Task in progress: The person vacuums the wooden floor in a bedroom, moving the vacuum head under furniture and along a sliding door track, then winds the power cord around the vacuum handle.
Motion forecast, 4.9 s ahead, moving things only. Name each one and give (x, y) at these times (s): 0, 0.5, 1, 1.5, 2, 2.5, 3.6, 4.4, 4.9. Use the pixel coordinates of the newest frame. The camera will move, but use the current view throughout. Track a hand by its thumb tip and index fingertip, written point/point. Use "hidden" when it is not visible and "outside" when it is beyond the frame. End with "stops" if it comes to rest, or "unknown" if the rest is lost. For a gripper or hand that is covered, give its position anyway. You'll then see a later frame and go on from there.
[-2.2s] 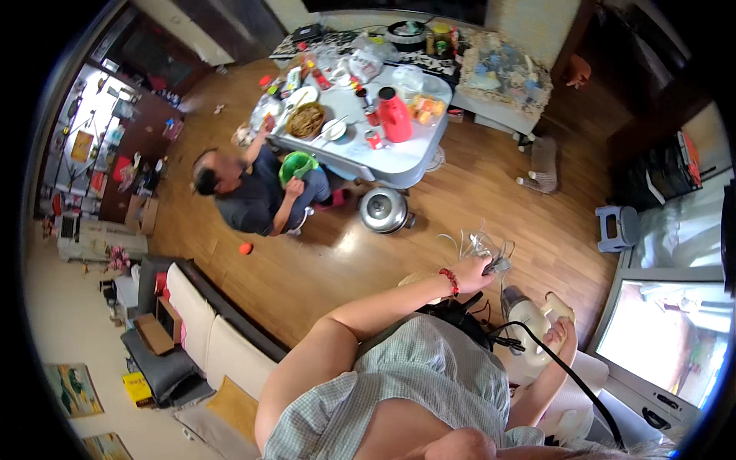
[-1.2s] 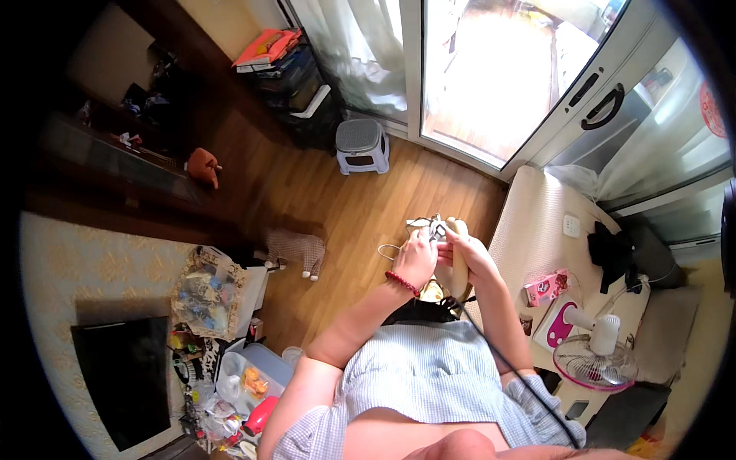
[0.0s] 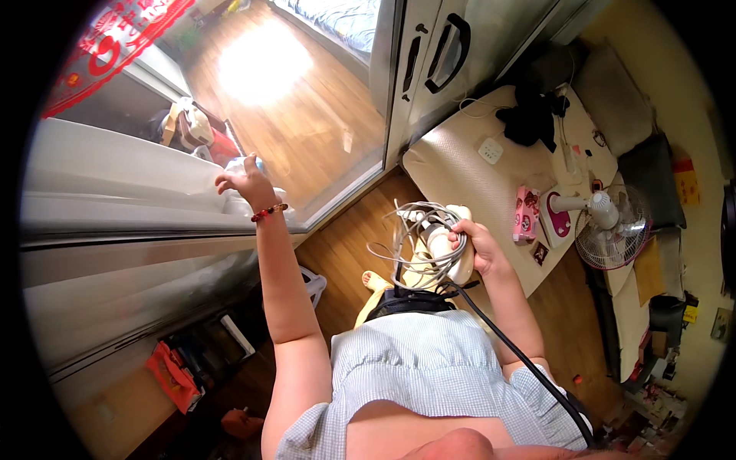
cream stick vacuum cleaner: (449, 245) (449, 205) (449, 186) (449, 176) (420, 156) (359, 109) (234, 46) (165, 127) (157, 170)
coiled grey power cord: (421, 244) (429, 211) (427, 195) (429, 181) (399, 164) (334, 109) (203, 124) (180, 127) (182, 140)
white-framed sliding glass door: (270, 109) (248, 139) (225, 148) (208, 156) (183, 169) (188, 165) stops
left hand: (251, 152)/(216, 180) (238, 199)/(192, 216) (261, 151)/(208, 158) (252, 115)/(226, 135) (238, 155)/(185, 190) (340, 131)/(318, 108) (196, 132)/(207, 128) (177, 130)/(185, 124) (180, 130)/(188, 129)
right hand: (456, 225)/(454, 227) (460, 187)/(457, 191) (453, 170)/(452, 174) (451, 162)/(450, 163) (420, 138)/(421, 141) (344, 81)/(346, 86) (239, 33)/(240, 35) (162, 110)/(161, 118) (155, 169)/(159, 179)

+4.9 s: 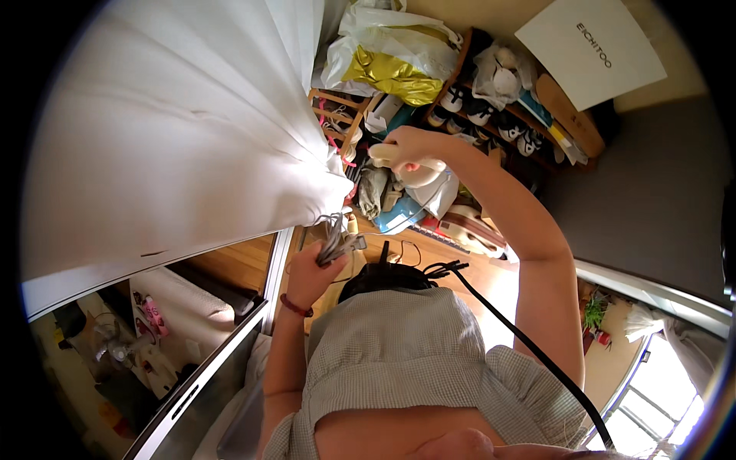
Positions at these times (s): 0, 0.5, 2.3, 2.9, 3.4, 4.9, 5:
cream stick vacuum cleaner: (412, 168) (373, 148) (400, 90) (400, 90) hidden hidden hidden
coiled grey power cord: (335, 239) (398, 162) (380, 123) (380, 123) hidden hidden hidden
left hand: (340, 252)/(332, 259) (410, 163)/(408, 154) (321, 256)/(323, 250) (265, 326)/(263, 317) (188, 343)/(185, 336) (145, 325)/(144, 323) (147, 325)/(147, 324)
right hand: (396, 170)/(391, 160) (370, 108)/(355, 147) (382, 237)/(370, 227) (308, 273)/(302, 271) (232, 278)/(234, 274) (144, 233)/(147, 234) (147, 240)/(150, 240)

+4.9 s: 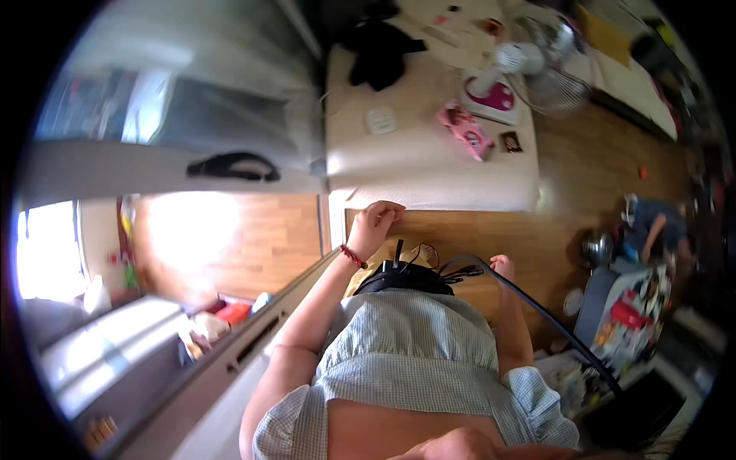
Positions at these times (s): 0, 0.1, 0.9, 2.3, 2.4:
white-framed sliding glass door: (219, 397) (219, 397) (215, 397) (207, 359) (207, 344)
left hand: (391, 212)/(399, 209) (378, 222)/(386, 218) (230, 318)/(197, 350) (206, 249)/(166, 258) (206, 245)/(168, 258)
right hand: (498, 260)/(492, 259) (491, 252)/(486, 253) (437, 214)/(430, 217) (471, 240)/(466, 241) (475, 236)/(471, 237)

